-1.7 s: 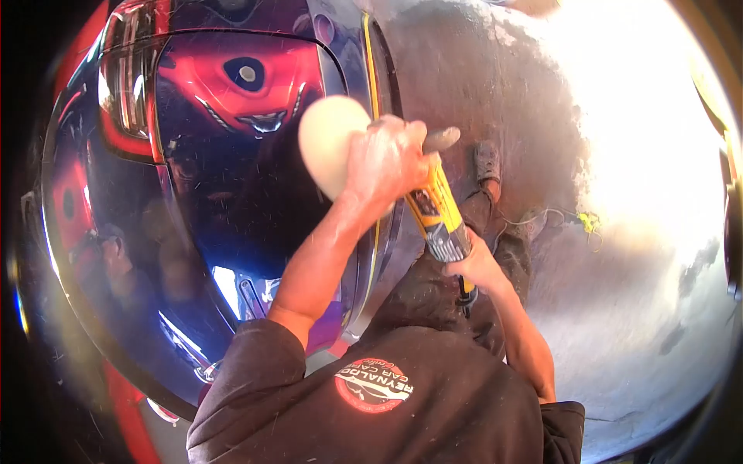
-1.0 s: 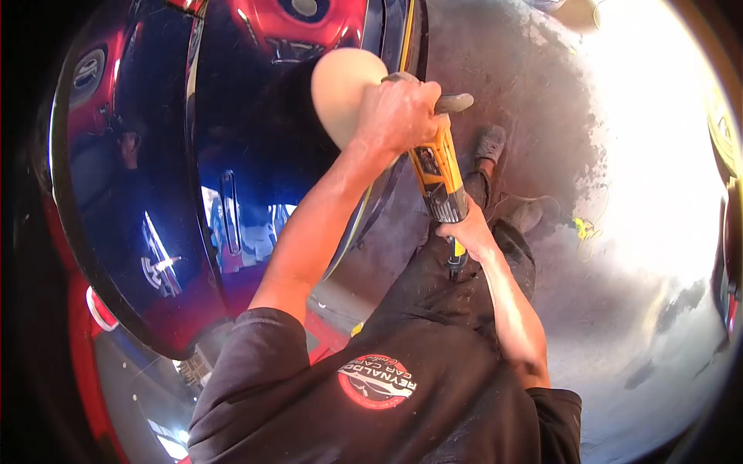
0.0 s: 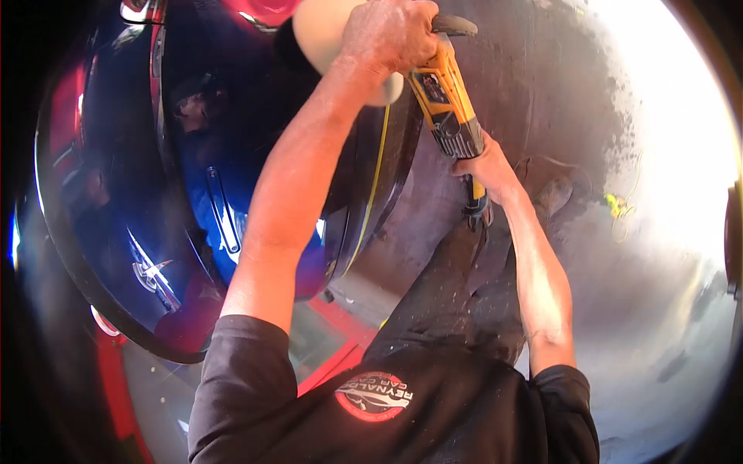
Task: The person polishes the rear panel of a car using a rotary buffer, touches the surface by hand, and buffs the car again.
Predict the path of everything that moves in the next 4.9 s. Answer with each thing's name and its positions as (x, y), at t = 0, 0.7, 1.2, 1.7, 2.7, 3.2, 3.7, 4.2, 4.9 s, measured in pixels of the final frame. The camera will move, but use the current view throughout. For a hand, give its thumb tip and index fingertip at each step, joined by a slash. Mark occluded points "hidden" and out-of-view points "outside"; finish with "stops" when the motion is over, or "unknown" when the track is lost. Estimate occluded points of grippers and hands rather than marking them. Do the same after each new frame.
yellow rotary buffer with wool pad: (427, 72) (415, 195) (418, 71) (379, 198) (361, 154) (356, 22) (329, 179) (330, 266) (349, 287)
left hand: (436, 40)/(422, 32) (422, 209)/(419, 205) (433, 56)/(420, 43) (355, 225)/(340, 240) (323, 177)/(305, 203) (318, 12)/(300, 16) (289, 218)/(285, 236) (305, 304)/(302, 315) (327, 314)/(320, 322)
right hand: (454, 174)/(453, 139) (442, 273)/(446, 246) (451, 171)/(453, 138) (443, 270)/(459, 235) (446, 235)/(460, 190) (451, 114)/(462, 77) (415, 231)/(420, 187) (393, 293)/(399, 260) (389, 325)/(406, 305)

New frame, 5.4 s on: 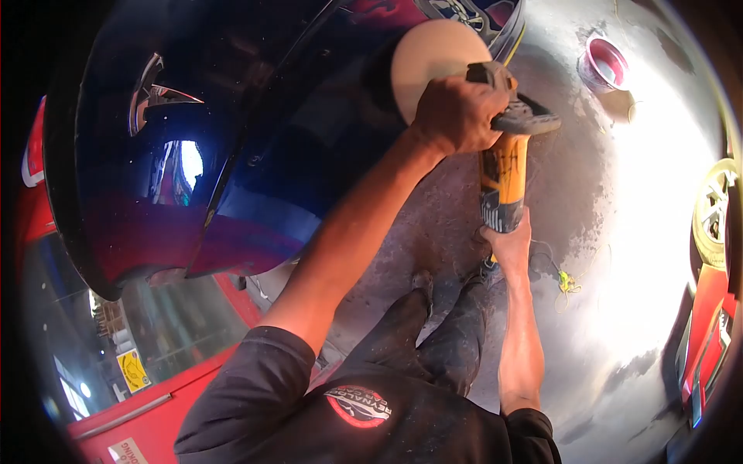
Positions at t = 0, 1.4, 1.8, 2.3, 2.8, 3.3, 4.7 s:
yellow rotary buffer with wool pad: (499, 125) (401, 174) (365, 262) (456, 184) (411, 245) (442, 229) (459, 175)
left hand: (505, 117)/(492, 111) (370, 209)/(362, 203) (344, 283)/(328, 293) (454, 192)/(451, 185) (424, 259)/(421, 260) (455, 235)/(460, 235) (459, 186)/(439, 200)
right hand: (487, 227)/(508, 205) (411, 264)/(435, 240) (379, 324)/(403, 304) (439, 269)/(461, 249) (395, 318)/(412, 296) (418, 305)/(431, 282) (461, 271)/(485, 244)

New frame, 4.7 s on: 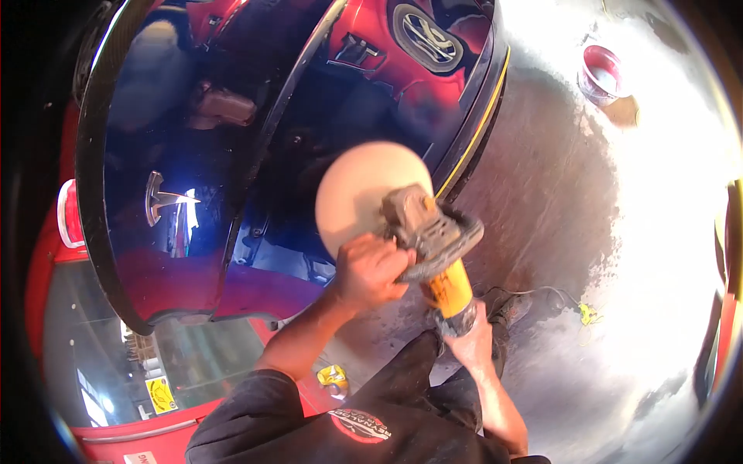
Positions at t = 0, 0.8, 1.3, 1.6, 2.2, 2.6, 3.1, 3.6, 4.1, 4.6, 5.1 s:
yellow rotary buffer with wool pad: (427, 238) (476, 141) (460, 203) (379, 293) (335, 322) (361, 257) (348, 310) (355, 261) (307, 344) (303, 323) (291, 359)
left hand: (411, 255)/(389, 271) (462, 138)/(460, 131) (447, 217)/(440, 216) (356, 320)/(339, 329) (305, 354)/(298, 350) (344, 265)/(337, 253) (322, 341)/(315, 338) (341, 290)/(331, 278) (284, 365)/(277, 369) (279, 350)/(270, 350) (272, 376)/(267, 377)
right hand: (443, 325)/(469, 297) (485, 253)/(506, 225) (473, 304)/(494, 278) (410, 358)/(435, 336) (359, 375)/(378, 360) (386, 326)/(409, 306) (371, 369)/(387, 350) (385, 332)/(403, 314) (337, 381)/(352, 366) (339, 367)/(355, 354) (309, 391)/(325, 384)

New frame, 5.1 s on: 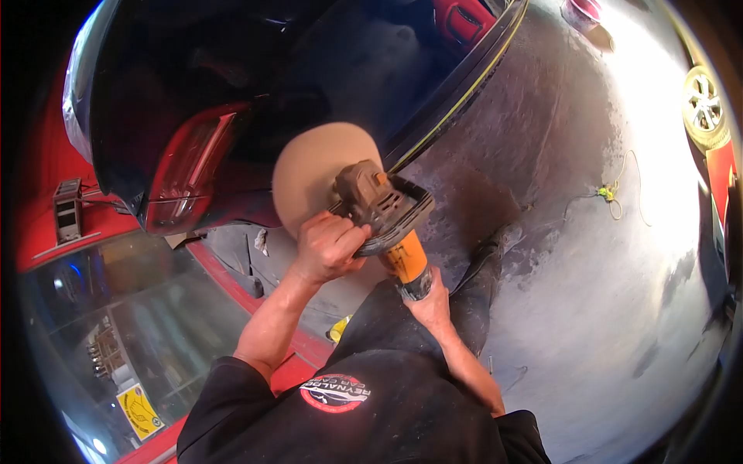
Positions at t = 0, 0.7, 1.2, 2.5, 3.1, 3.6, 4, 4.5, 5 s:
yellow rotary buffer with wool pad: (383, 211) (505, 108) (484, 134) (367, 239) (397, 235) (485, 152) (514, 117) (466, 151) (516, 38)
left hand: (359, 244)/(357, 238) (502, 101)/(501, 94) (493, 145)/(493, 136) (356, 261)/(347, 267) (419, 247)/(419, 248) (509, 155)/(507, 150) (535, 116)/(535, 111) (467, 174)/(479, 159) (518, 40)/(521, 25)
right hand: (401, 288)/(424, 266) (497, 209)/(514, 189) (499, 239)/(512, 211) (367, 308)/(389, 287) (380, 308)/(391, 283) (451, 234)/(461, 213) (483, 198)/(491, 180) (468, 249)/(485, 224) (515, 143)/(531, 123)

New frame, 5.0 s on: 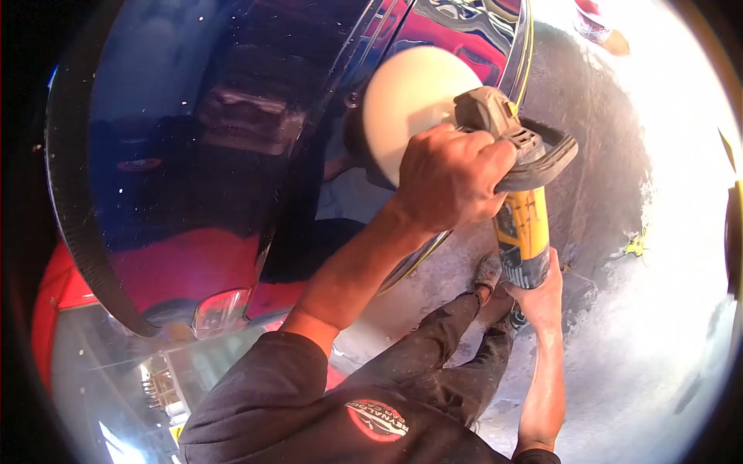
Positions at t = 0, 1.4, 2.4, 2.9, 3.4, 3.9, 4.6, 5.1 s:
yellow rotary buffer with wool pad: (505, 157) (511, 132) (534, 64) (514, 137) (495, 150) (514, 85) (519, 37) (470, 221)
left hand: (496, 187)/(494, 171) (511, 140)/(495, 155) (542, 60)/(533, 46) (516, 169)/(510, 142) (491, 168)/(483, 151) (515, 85)/(516, 53) (534, 18)/(524, 7) (461, 260)/(454, 248)
right hand: (509, 282)/(532, 250) (539, 252)/(557, 215) (566, 194)/(578, 163) (544, 254)/(561, 222) (533, 283)/(550, 240) (529, 228)/(545, 190) (546, 173)/(556, 141) (505, 335)/(525, 296)

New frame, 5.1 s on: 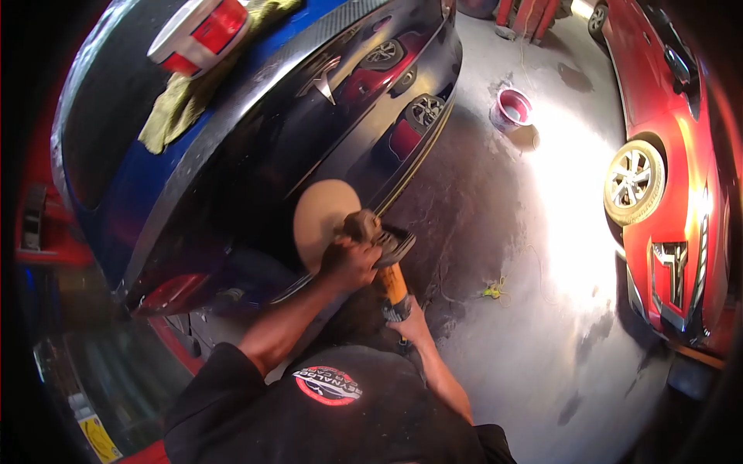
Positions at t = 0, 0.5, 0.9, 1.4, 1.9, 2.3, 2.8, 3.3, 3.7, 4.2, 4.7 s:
yellow rotary buffer with wool pad: (374, 249) (296, 336) (269, 369) (277, 377) (280, 375) (278, 372) (284, 373) (280, 374) (279, 379) (345, 427) (409, 433)
left hand: (371, 267)/(370, 260) (305, 353)/(300, 352) (271, 378)/(266, 383) (273, 384)/(268, 391) (277, 383)/(271, 389) (277, 382)/(271, 385) (281, 384)/(276, 389) (281, 384)/(273, 387) (281, 389)/(272, 391) (347, 441)/(339, 439) outside
right hand: (387, 323)/(399, 300) (276, 221)/(226, 153) (127, 127)/(109, 96) (132, 168)/(141, 99) (239, 94)/(232, 105) (308, 264)/(312, 253) (339, 260)/(343, 239) (316, 301)/(319, 275) (386, 361)/(386, 349) (406, 378)/(410, 369) (446, 383)/(421, 377)

